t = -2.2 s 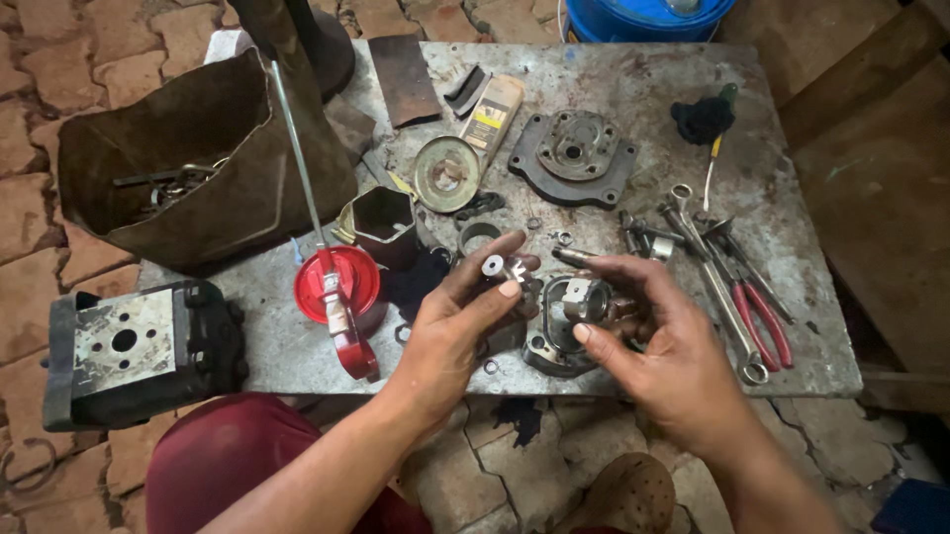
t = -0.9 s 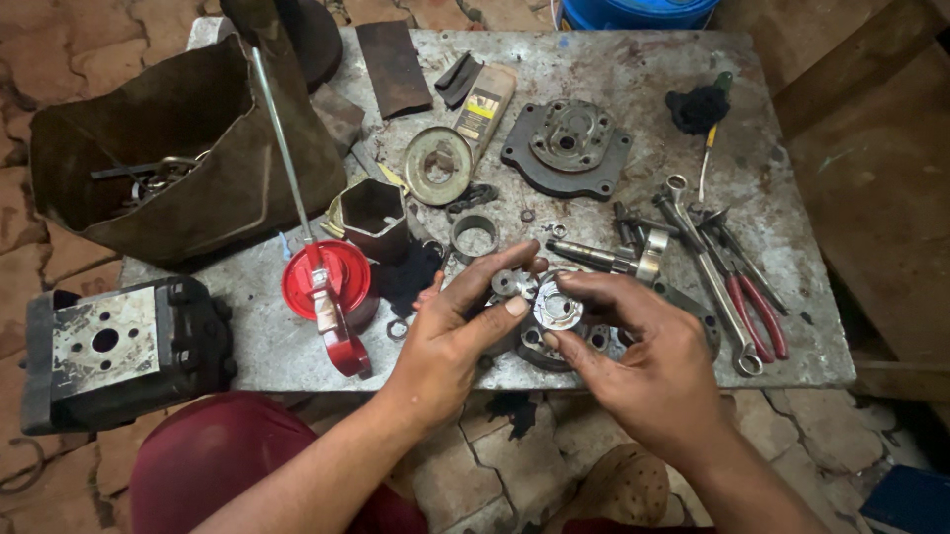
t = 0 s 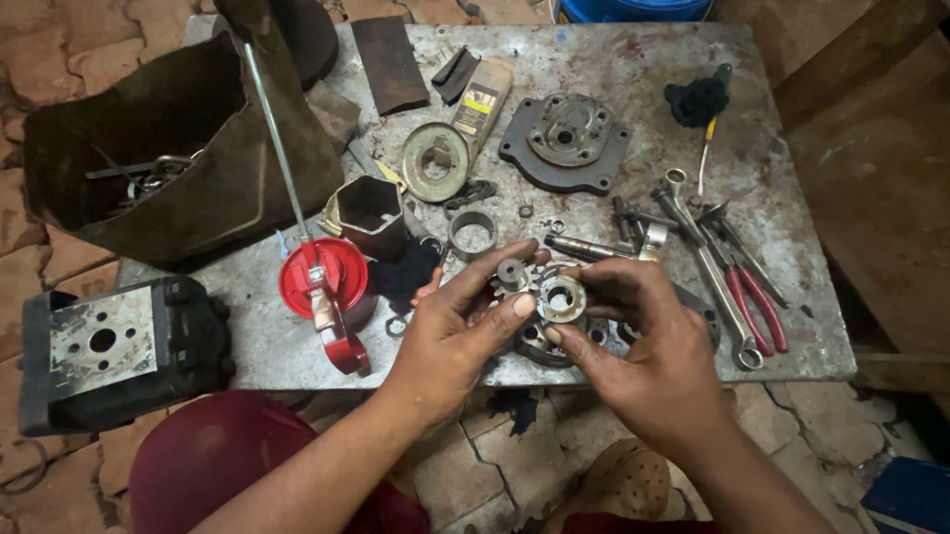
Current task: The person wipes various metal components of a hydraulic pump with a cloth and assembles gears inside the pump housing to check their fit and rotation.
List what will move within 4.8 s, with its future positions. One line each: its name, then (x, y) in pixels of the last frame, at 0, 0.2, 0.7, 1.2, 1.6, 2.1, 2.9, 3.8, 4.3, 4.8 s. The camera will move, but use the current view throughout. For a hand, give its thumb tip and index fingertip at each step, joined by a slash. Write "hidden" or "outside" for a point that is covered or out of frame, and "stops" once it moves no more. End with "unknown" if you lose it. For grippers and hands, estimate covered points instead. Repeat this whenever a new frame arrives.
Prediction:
small steel gear on a short shaft: (515, 280) (512, 277) (514, 273) (511, 271) (505, 261) (529, 281) (521, 303) (521, 294) (529, 305) (528, 298)
round metal bushing: (561, 298) (560, 294) (561, 292) (564, 292) (647, 260) (644, 308) (621, 338) (599, 348) (581, 337) (577, 328)
left hand: (529, 305)/(530, 249) (521, 303)/(528, 243) (522, 300)/(526, 241) (508, 294)/(518, 239) (508, 284)/(506, 232) (496, 283)/(537, 245) (485, 300)/(538, 264) (516, 327)/(537, 273) (531, 341)/(543, 279) (524, 341)/(539, 262)
right hand: (554, 336)/(586, 275) (551, 333)/(586, 267) (551, 332)/(587, 275) (555, 335)/(595, 264) (631, 292)/(674, 235) (680, 327)/(669, 257) (615, 386)/(632, 318) (594, 388)/(628, 325) (572, 370)/(614, 318) (564, 362)/(615, 306)

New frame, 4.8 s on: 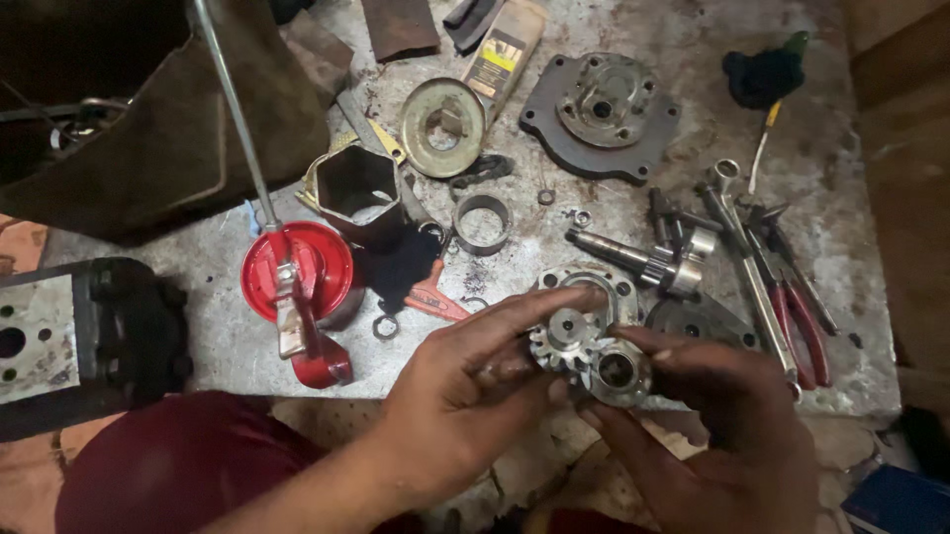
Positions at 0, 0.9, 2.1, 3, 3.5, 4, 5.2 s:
round metal bushing: (617, 372) (632, 369) (628, 370) (624, 396) (625, 402) (713, 355) (722, 389)
left hand: (556, 393)/(585, 295) (570, 400)/(560, 282) (563, 373)/(559, 264) (561, 384)/(573, 291) (567, 392)/(575, 295) (548, 372)/(568, 270) (522, 381)/(579, 276)
right hand: (597, 410)/(671, 354) (621, 412)/(686, 359) (624, 425)/(647, 340) (638, 426)/(633, 362) (636, 428)/(632, 366) (703, 400)/(713, 348) (763, 421)/(669, 344)

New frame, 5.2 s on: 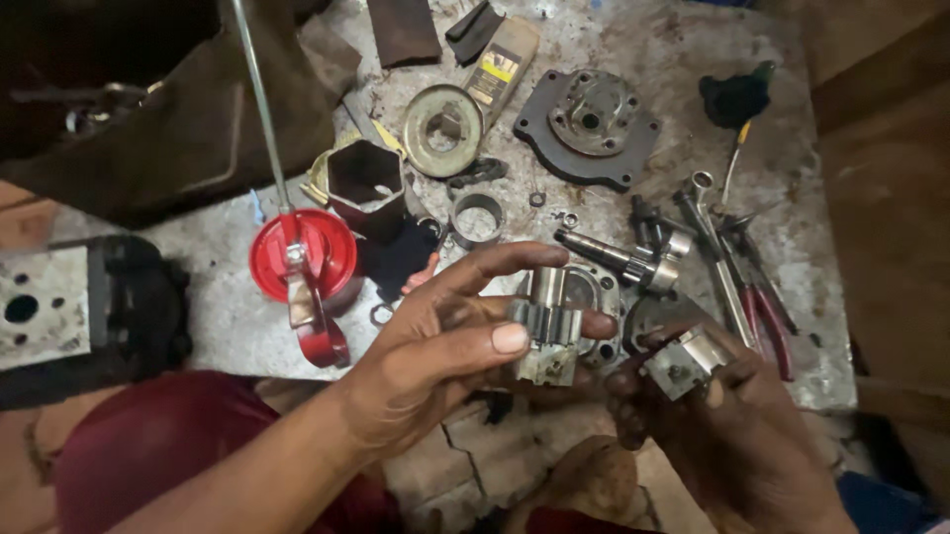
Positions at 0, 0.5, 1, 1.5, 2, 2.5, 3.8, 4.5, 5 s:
small steel gear on a short shaft: (546, 322) (544, 306) (554, 322) (552, 326) (551, 331) (472, 228) (592, 328) (556, 279) (572, 300)
round metal bushing: (686, 363) (658, 356) (610, 359) (605, 368) (606, 376) (706, 308) (655, 367) (728, 340) (750, 352)
left hand: (511, 336)/(562, 254) (521, 325)/(551, 250) (545, 353)/(559, 264) (544, 361)/(560, 270) (549, 374)/(562, 278) (490, 252)/(462, 176) (589, 356)/(577, 285) (556, 314)/(533, 245) (580, 342)/(567, 276)
right hand: (720, 386)/(641, 328) (648, 391)/(656, 331) (612, 389)/(627, 325) (609, 394)/(611, 334) (604, 391)/(609, 335) (695, 330)/(725, 300) (594, 388)/(643, 320) (714, 361)/(750, 336) (713, 350)/(749, 317)

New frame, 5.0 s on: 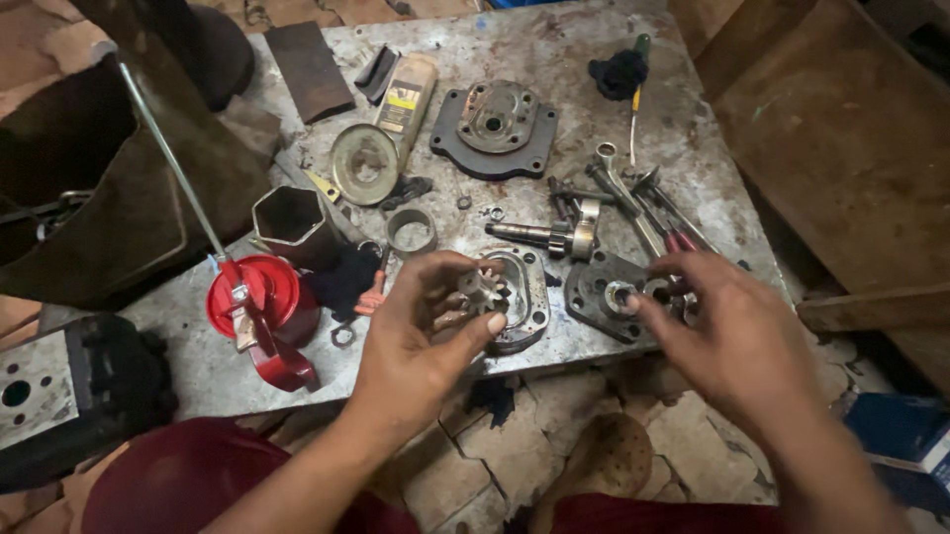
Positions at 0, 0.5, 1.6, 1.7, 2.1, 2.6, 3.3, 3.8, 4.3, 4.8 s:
small steel gear on a short shaft: (484, 289) (511, 342) (582, 273) (608, 270) (712, 239) (644, 234) hidden hidden hidden (626, 243)
dark navy wiping rag: (343, 282) (343, 282) (390, 286) (420, 262) (447, 275) (437, 277) (569, 225) (537, 256) (531, 271) (462, 279)
left hand: (499, 324)/(475, 270) (530, 373)/(496, 272) (377, 305)/(373, 275) (404, 284)/(391, 242) (417, 301)/(435, 271) (408, 297)/(423, 266) (474, 328)/(442, 244) (513, 381)/(450, 243) (517, 360)/(466, 249) (512, 351)/(429, 225)
right hand: (633, 302)/(661, 265) (524, 385)/(515, 310) (573, 323)/(595, 250) (588, 306)/(618, 231) (685, 264)/(723, 216) (638, 261)/(645, 220) (580, 258)/(579, 229) (561, 281)/(551, 250) (558, 300)/(549, 273) (495, 300)/(486, 288)

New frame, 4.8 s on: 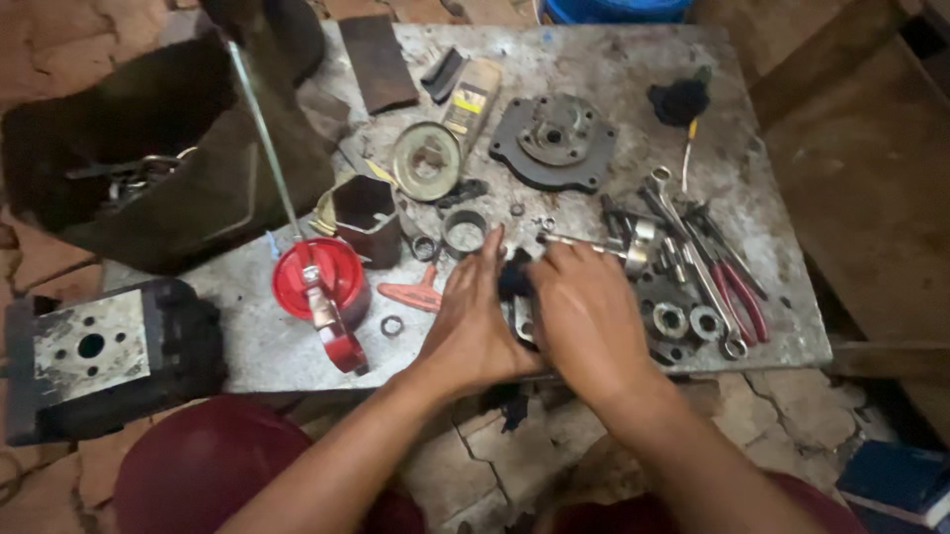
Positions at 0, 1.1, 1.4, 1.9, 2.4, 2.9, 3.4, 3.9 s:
dark navy wiping rag: (517, 276) (584, 260) (599, 314) (534, 305) (575, 351) (654, 260) (688, 238) (649, 232)
metal pump housing with oval bore: (527, 313) (527, 313) (527, 313) (527, 313) (527, 313) (527, 313) (563, 265) (506, 257)
left hand: (550, 351)/(487, 222) (558, 360)/(498, 226) (557, 361)/(500, 227) (560, 359)/(501, 226) (542, 355)/(504, 224) (580, 372)/(557, 230) (594, 312)/(536, 196) (424, 219)/(508, 205)
right hand: (545, 299)/(537, 288) (615, 281)/(602, 253) (617, 349)/(611, 315) (562, 323)/(552, 302) (613, 367)/(578, 341) (674, 288)/(669, 250) (694, 258)/(701, 231) (652, 246)/(662, 214)

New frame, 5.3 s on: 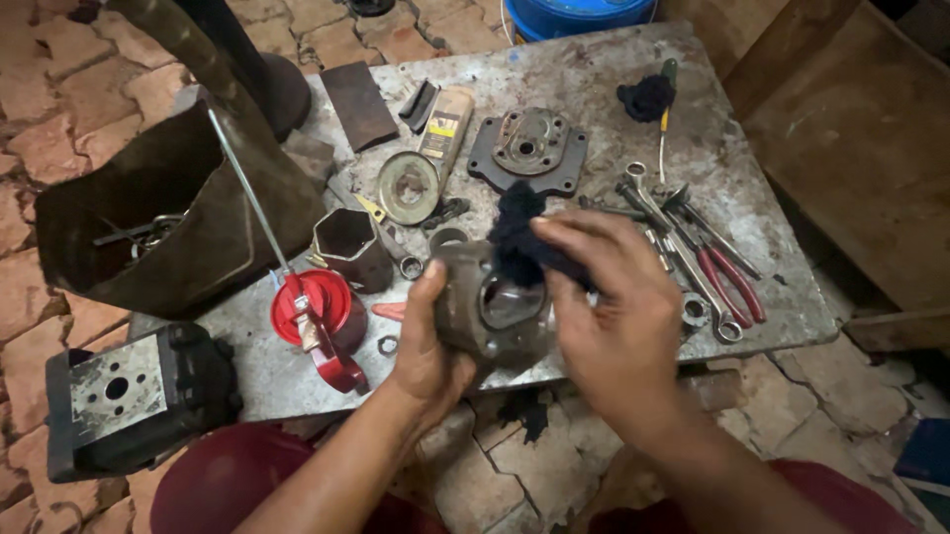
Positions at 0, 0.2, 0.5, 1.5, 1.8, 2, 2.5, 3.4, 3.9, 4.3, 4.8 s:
dark navy wiping rag: (527, 239) (468, 277) (490, 317) (441, 275) (465, 266) (485, 259) (469, 252) (519, 235) (529, 232) (610, 229) (513, 302)
metal pump housing with oval bore: (494, 303) (489, 289) (455, 280) (458, 306) (475, 315) (490, 326) (474, 313) (513, 322) (518, 322) (478, 304) (467, 305)
left hand: (431, 269)/(487, 261) (422, 257)/(486, 261) (415, 261)/(460, 255) (409, 258)/(465, 246) (431, 268)/(460, 257) (457, 281)/(486, 271) (431, 271)/(461, 254) (482, 277)/(473, 268) (481, 284)/(510, 266) (403, 259)/(470, 254) (400, 266)/(473, 255)
right hand: (548, 290)/(532, 235) (498, 333)/(470, 298) (538, 341)/(510, 313) (450, 338)/(442, 304) (468, 298)/(477, 280) (495, 260)/(500, 249) (471, 311)/(470, 251) (516, 249)/(525, 239) (529, 247)/(545, 231) (611, 206)/(612, 195) (518, 322)/(515, 294)

